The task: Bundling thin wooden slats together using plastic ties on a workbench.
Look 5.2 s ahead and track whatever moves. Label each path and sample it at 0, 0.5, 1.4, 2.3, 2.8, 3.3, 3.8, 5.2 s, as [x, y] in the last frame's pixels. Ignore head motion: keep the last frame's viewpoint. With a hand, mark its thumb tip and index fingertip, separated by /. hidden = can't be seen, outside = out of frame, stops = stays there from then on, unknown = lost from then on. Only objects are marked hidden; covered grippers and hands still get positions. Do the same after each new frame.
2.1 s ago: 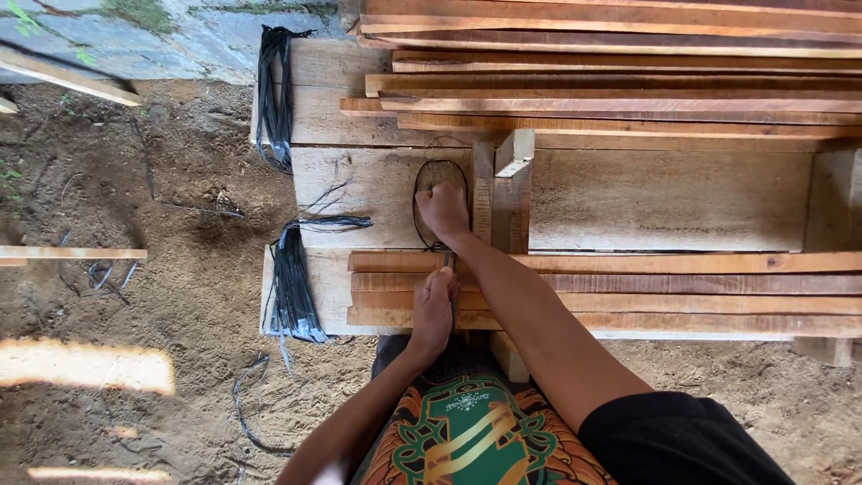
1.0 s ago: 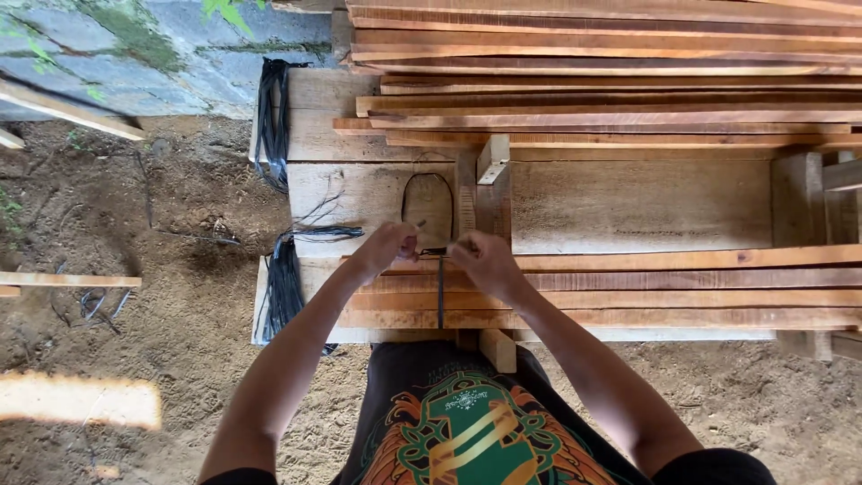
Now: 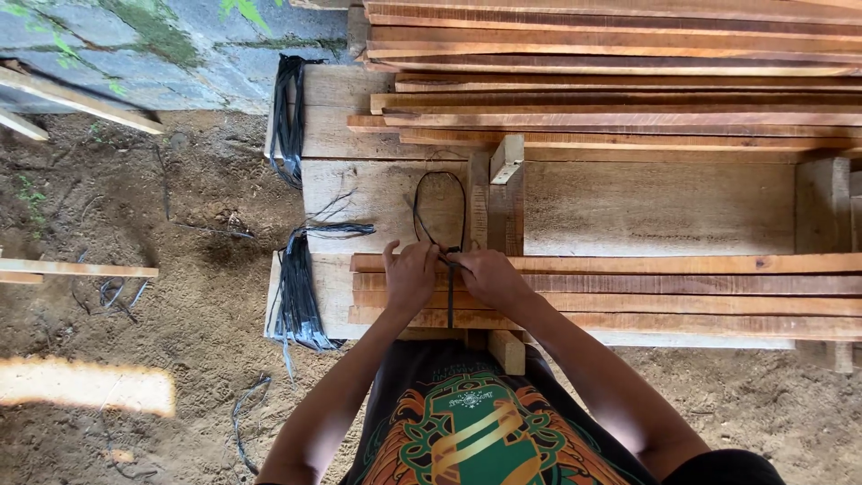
left hand: [437, 244]/[436, 260] [439, 240]/[444, 257] [451, 250]/[440, 252] [445, 247]/[447, 253] [444, 260]/[432, 245] [398, 242]/[385, 251] [452, 262]/[449, 255] [434, 277]/[431, 280]
right hand: [462, 269]/[447, 255] [466, 276]/[458, 262] [445, 206]/[435, 190] [451, 255]/[450, 249] [455, 257]/[451, 250] [461, 262]/[456, 256] [461, 253]/[457, 258] [458, 196]/[461, 194]

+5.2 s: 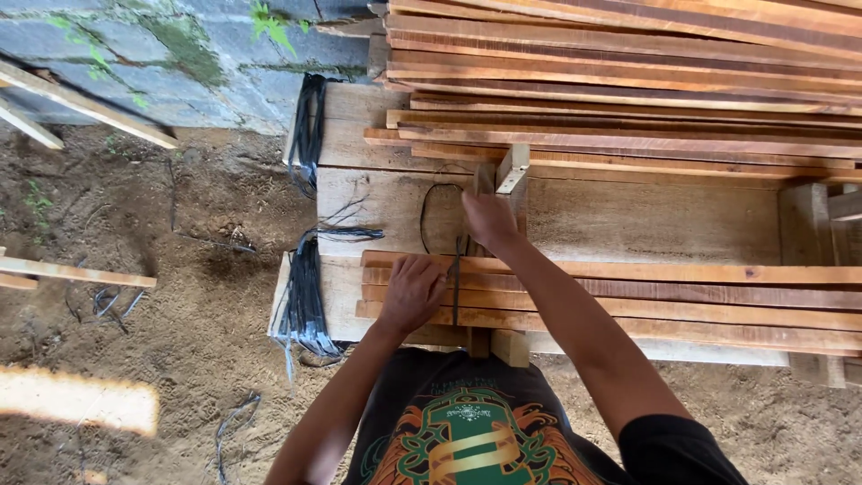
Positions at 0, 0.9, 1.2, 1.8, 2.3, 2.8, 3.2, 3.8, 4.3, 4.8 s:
black plastic tie: hidden hidden hidden hidden [281, 270] [250, 312] [434, 384] [751, 356] [820, 282] outside
left hand: [443, 277]/[440, 280] [380, 283]/[379, 285] [305, 297]/[304, 295] [303, 237]/[306, 237] [263, 260]/[275, 257] [75, 232]/[72, 225] [429, 316]/[432, 310] [715, 304]/[703, 300] [736, 227]/[728, 235] outside
right hand: [466, 206]/[469, 204] [400, 266]/[410, 251] [404, 264]/[414, 253] [403, 263]/[410, 250] [318, 313]/[325, 286] [355, 355]/[352, 357] [542, 427]/[556, 364] [745, 383]/[741, 379] outside outside/[849, 227]

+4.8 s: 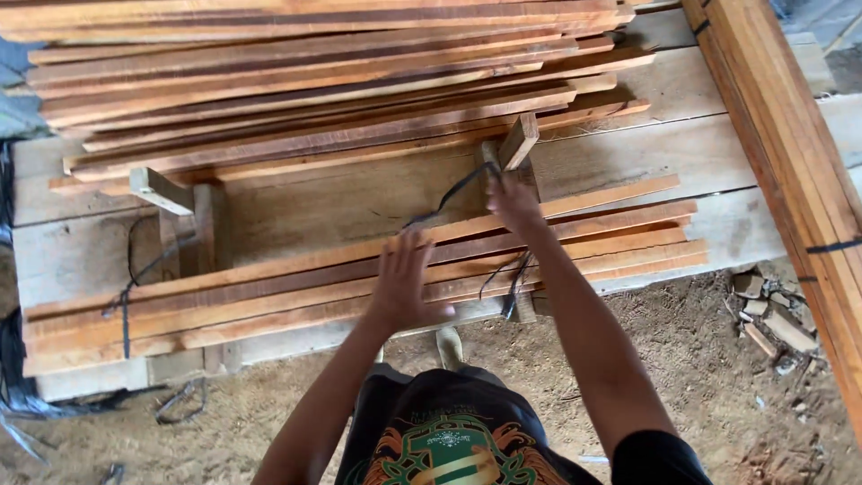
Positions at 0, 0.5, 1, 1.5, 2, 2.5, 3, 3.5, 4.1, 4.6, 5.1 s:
black plastic tie: [488, 175] [472, 203] [470, 198] [452, 201] [454, 211] [522, 264] [509, 289] [469, 246] [455, 249] [469, 241] [466, 243]
left hand: [461, 313]/[432, 242] [466, 282]/[456, 245] [467, 285]/[459, 248] [451, 308]/[450, 301] [476, 283]/[471, 282] [476, 348]/[470, 321] [475, 348]/[496, 315] [461, 236]/[464, 235] [439, 215]/[439, 216] [470, 185]/[460, 200] [466, 222]/[473, 235]
right hand: [481, 183]/[488, 199] [470, 219]/[481, 231] [470, 221]/[485, 235] [476, 224]/[476, 237] [472, 217]/[474, 227] [502, 208]/[494, 213] [516, 236]/[498, 238] [490, 180]/[481, 181] [488, 178]/[485, 182] [475, 243]/[479, 243] [470, 165]/[468, 186]

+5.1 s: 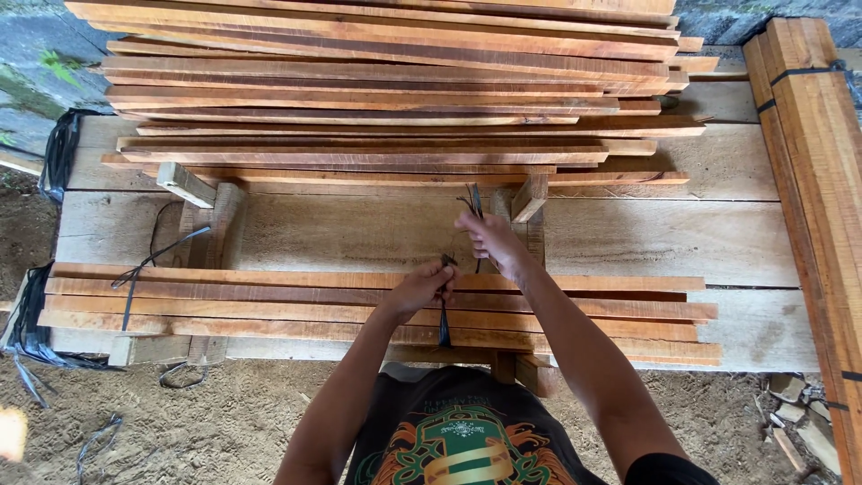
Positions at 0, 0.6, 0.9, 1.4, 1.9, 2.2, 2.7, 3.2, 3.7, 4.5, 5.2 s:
black plastic tie: [446, 286] [456, 259] [456, 263] [460, 264] [454, 277] [457, 269] [441, 274] [459, 258] [469, 261] [455, 275] [456, 287]
left hand: [450, 265]/[455, 280] [464, 213]/[463, 225] [471, 211]/[467, 217] [438, 228]/[438, 220] [463, 269]/[460, 280] [461, 277]/[458, 287] [434, 242]/[447, 253] [476, 210]/[477, 200] [465, 233]/[463, 229] [455, 274]/[462, 281] [456, 263]/[468, 273]
right hand: [464, 211]/[461, 230] [460, 258]/[466, 252] [466, 260]/[463, 256] [466, 249]/[466, 247] [456, 261]/[458, 254] [461, 256]/[460, 252] [473, 257]/[470, 241] [461, 260]/[462, 254] [471, 238]/[469, 241] [460, 267]/[456, 260] [471, 278]/[457, 268]

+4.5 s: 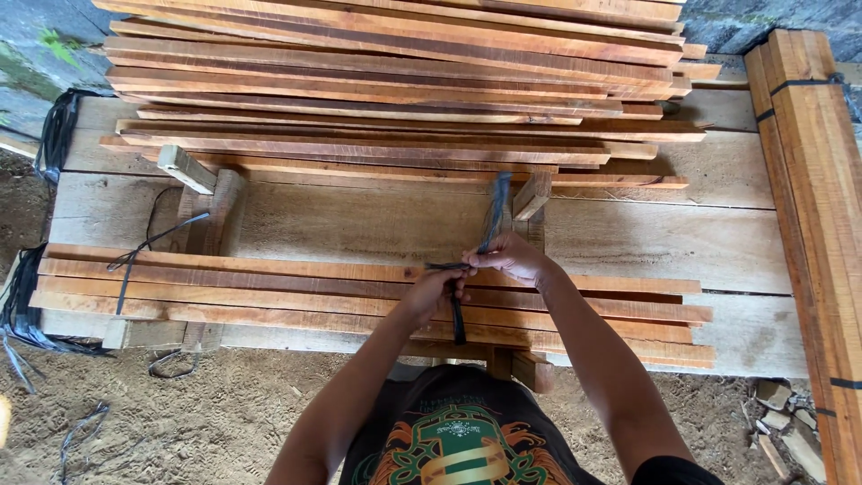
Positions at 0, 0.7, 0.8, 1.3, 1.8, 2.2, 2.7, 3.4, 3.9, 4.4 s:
left hand: [461, 269]/[468, 276] [463, 258]/[473, 269] [461, 255]/[467, 263] [456, 277]/[456, 282] [459, 264]/[473, 270] [459, 271]/[469, 277] [458, 262]/[473, 271] [463, 263]/[460, 283] [455, 270]/[472, 279] [466, 264]/[478, 256]
right hand: [467, 261]/[463, 255] [477, 273]/[463, 263] [479, 272]/[467, 264] [479, 223]/[477, 233] [467, 222]/[473, 235] [453, 216]/[456, 224] [458, 220]/[458, 231] [454, 220]/[451, 236] [456, 218]/[459, 227] [462, 217]/[461, 234]

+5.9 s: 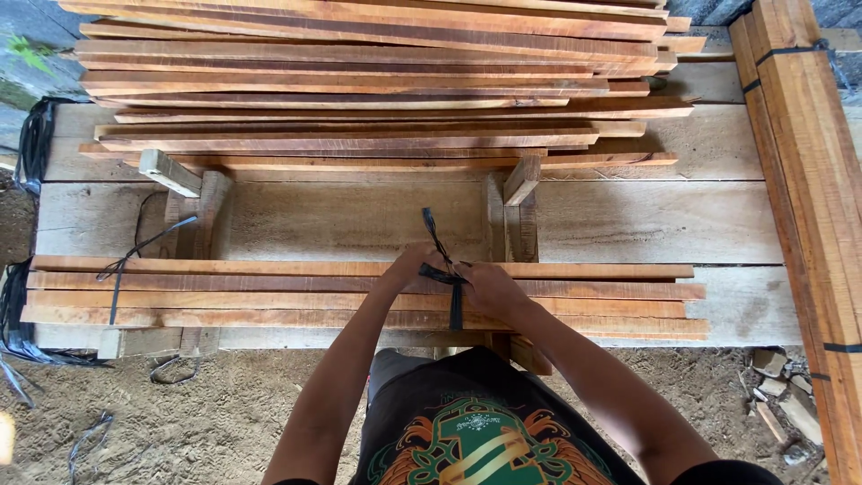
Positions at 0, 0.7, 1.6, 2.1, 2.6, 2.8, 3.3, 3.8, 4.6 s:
black plastic tie: [453, 276] [455, 263] stops
left hand: [443, 253]/[438, 260] [454, 238]/[440, 260] [467, 256]/[458, 248] [462, 256]/[456, 252] [460, 258]/[457, 251] [454, 263]/[457, 252] [454, 254]/[443, 252] [455, 253]/[445, 248] [458, 256]/[450, 256]
right hand: [466, 283]/[455, 261] [474, 270]/[467, 252] [456, 199]/[449, 208] [470, 254]/[466, 237] [465, 262]/[459, 249] [465, 259]/[458, 248] [461, 254]/[455, 252] [466, 249]/[472, 254] [462, 252]/[463, 249]

